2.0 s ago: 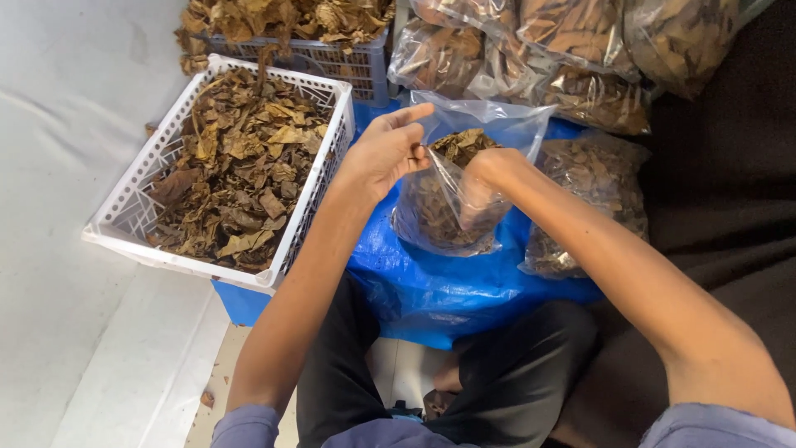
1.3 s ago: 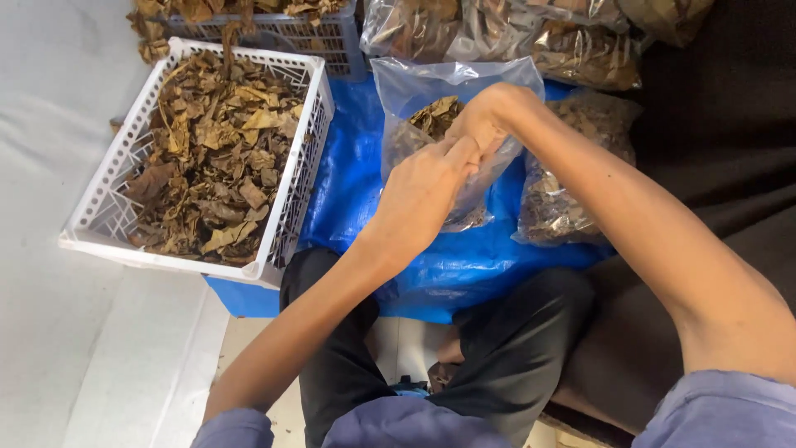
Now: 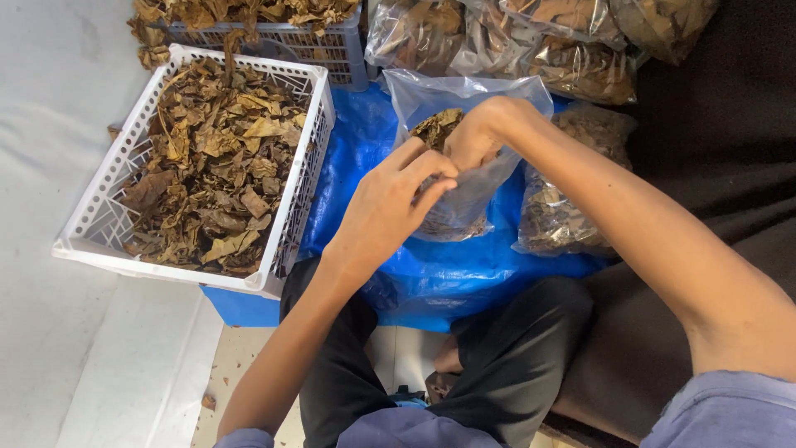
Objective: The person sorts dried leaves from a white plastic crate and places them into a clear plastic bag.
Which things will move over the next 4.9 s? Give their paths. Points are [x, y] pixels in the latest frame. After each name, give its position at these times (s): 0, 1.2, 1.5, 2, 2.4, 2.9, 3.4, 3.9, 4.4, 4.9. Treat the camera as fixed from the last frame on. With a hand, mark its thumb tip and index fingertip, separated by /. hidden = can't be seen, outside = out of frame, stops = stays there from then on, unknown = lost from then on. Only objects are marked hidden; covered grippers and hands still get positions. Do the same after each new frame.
left hand: [452, 177]/[446, 181] [408, 144]/[403, 123] [220, 149]/[204, 127] [195, 208]/[189, 208] [197, 197]/[211, 204] [133, 192]/[143, 187] [139, 183]/[139, 173] [184, 192]/[185, 209] [143, 199]/[154, 210] [177, 194]/[187, 205]
right hand: [463, 172]/[461, 177] [439, 129]/[426, 117] [376, 53]/[348, 34] [221, 200]/[230, 177] [228, 221]/[225, 198] [234, 157]/[233, 143] [228, 134]/[231, 101] [217, 199]/[221, 180] [206, 164]/[209, 167] [201, 170]/[213, 185]

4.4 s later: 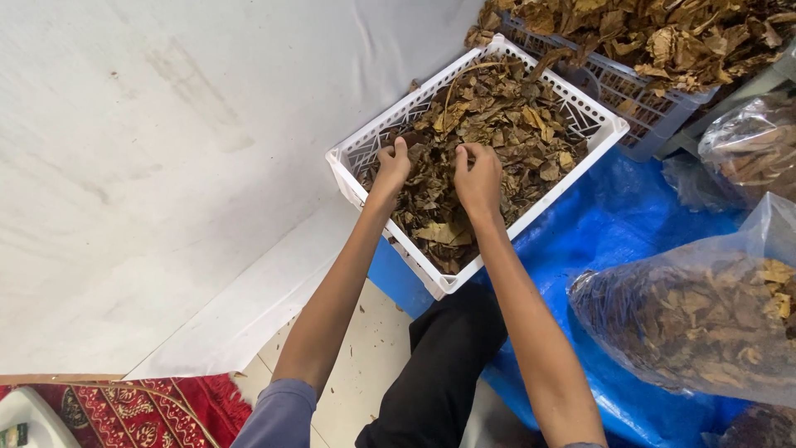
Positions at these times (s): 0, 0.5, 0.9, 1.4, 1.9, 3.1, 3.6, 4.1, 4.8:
left hand: [395, 141]/[389, 150] [421, 153]/[414, 163] [408, 143]/[426, 165] [408, 139]/[406, 151] [419, 152]/[415, 162] [428, 153]/[421, 156] [433, 151]/[426, 158] [443, 135]/[440, 142] [427, 135]/[436, 140]
right hand: [466, 147]/[462, 149] [461, 151]/[455, 166] [452, 145]/[444, 146] [468, 148]/[473, 152] [440, 160]/[446, 157] [439, 161]/[443, 155] [449, 149]/[449, 148] [446, 147]/[466, 153] [455, 147]/[466, 143]

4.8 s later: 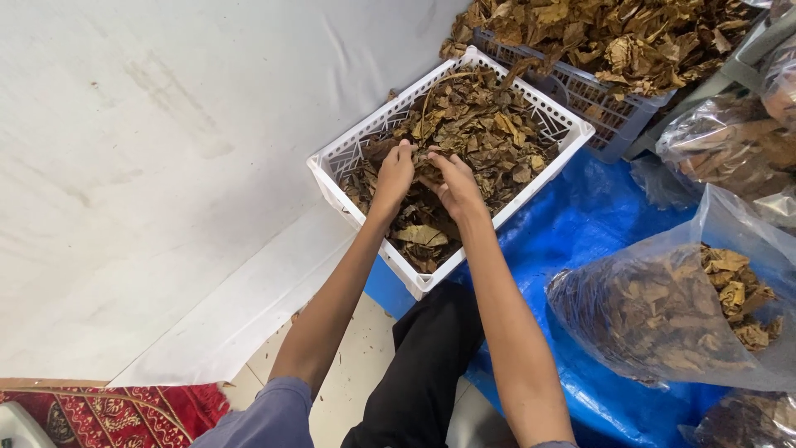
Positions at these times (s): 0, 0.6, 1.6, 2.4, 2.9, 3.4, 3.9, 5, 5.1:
handful of dried leaves: [423, 178] [430, 174] [477, 153] outside outside hidden hidden hidden hidden
left hand: [403, 139]/[413, 145] [412, 163]/[411, 157] [466, 136]/[472, 120] outside outside outside [622, 155]/[688, 120] [399, 174]/[392, 174] [407, 166]/[395, 173]
right hand: [430, 151]/[442, 147] [442, 144]/[465, 147] [497, 124]/[500, 138] outside outside outside outside [404, 165]/[405, 166] [402, 171]/[405, 168]

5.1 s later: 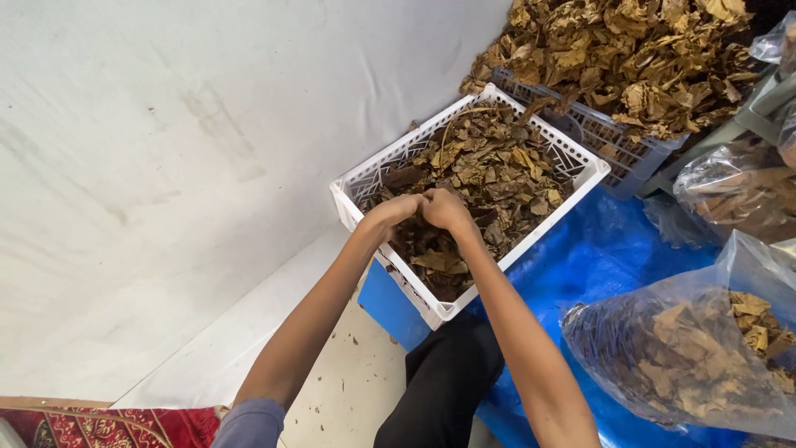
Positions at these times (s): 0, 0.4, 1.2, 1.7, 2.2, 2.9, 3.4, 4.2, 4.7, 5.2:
left hand: [434, 197]/[418, 201] [418, 176]/[411, 184] [418, 182]/[409, 189] [412, 179]/[404, 192] [416, 176]/[413, 185] [417, 150]/[409, 159] [456, 172]/[452, 179] [420, 186]/[401, 189] [409, 185]/[397, 194] [398, 174]/[390, 191]
right hand: [425, 200]/[425, 196] [425, 194]/[422, 185] [419, 201]/[417, 183] [424, 182]/[422, 179] [423, 195]/[417, 177] [422, 171]/[417, 151] [439, 181]/[448, 171] [451, 209]/[455, 194] [438, 178]/[437, 159] [415, 201]/[408, 188]

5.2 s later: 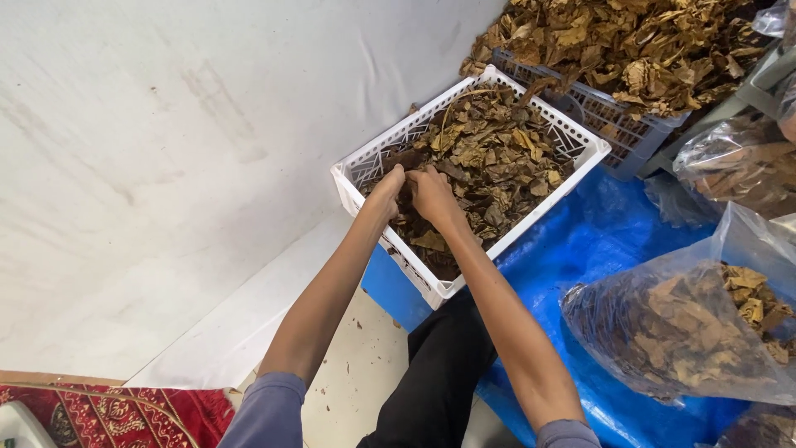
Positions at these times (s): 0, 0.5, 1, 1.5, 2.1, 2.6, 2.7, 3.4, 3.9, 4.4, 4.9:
handful of dried leaves: hidden hidden hidden [430, 186] [456, 190] [474, 171] [476, 168] [607, 124] outside outside outside
left hand: [399, 163]/[392, 180] [403, 168]/[395, 182] [401, 162]/[398, 174] [415, 152]/[413, 162] [444, 159]/[436, 171] [460, 151]/[453, 155] [463, 153]/[460, 151] [588, 123]/[607, 98] outside outside outside
right hand: [416, 189]/[409, 176] [417, 186]/[420, 167] [415, 181]/[411, 164] [433, 159]/[447, 139] [471, 161]/[471, 158] [488, 168]/[486, 162] [489, 168]/[493, 163] [608, 157]/[623, 143] outside outside outside

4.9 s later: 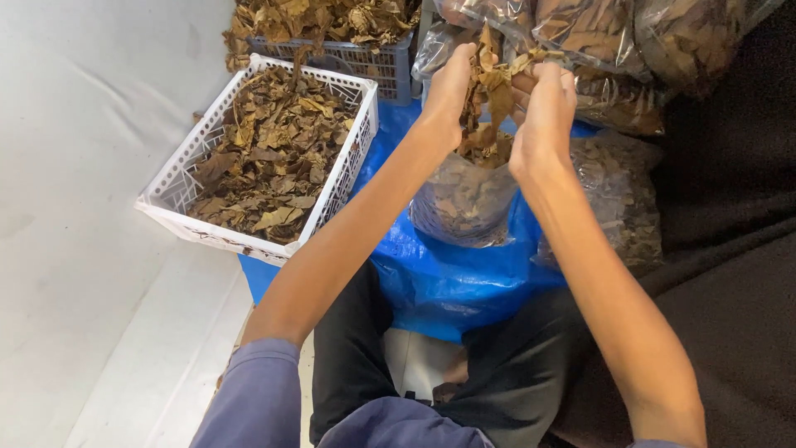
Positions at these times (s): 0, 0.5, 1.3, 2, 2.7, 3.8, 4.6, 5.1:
handful of dried leaves: [495, 97] [480, 144] hidden hidden hidden hidden hidden hidden
left hand: [468, 45]/[499, 64] [479, 64]/[502, 82] [432, 136]/[435, 133] [364, 141]/[374, 110] [224, 183]/[221, 172] [207, 219]/[208, 223] [184, 160]/[199, 179] [187, 156]/[209, 160]
right hand: [540, 68]/[531, 67] [501, 88]/[500, 92] [454, 162]/[459, 150] [465, 151]/[456, 140] [280, 182]/[274, 178] [226, 252]/[220, 227] [216, 184]/[221, 176] [215, 169]/[243, 157]

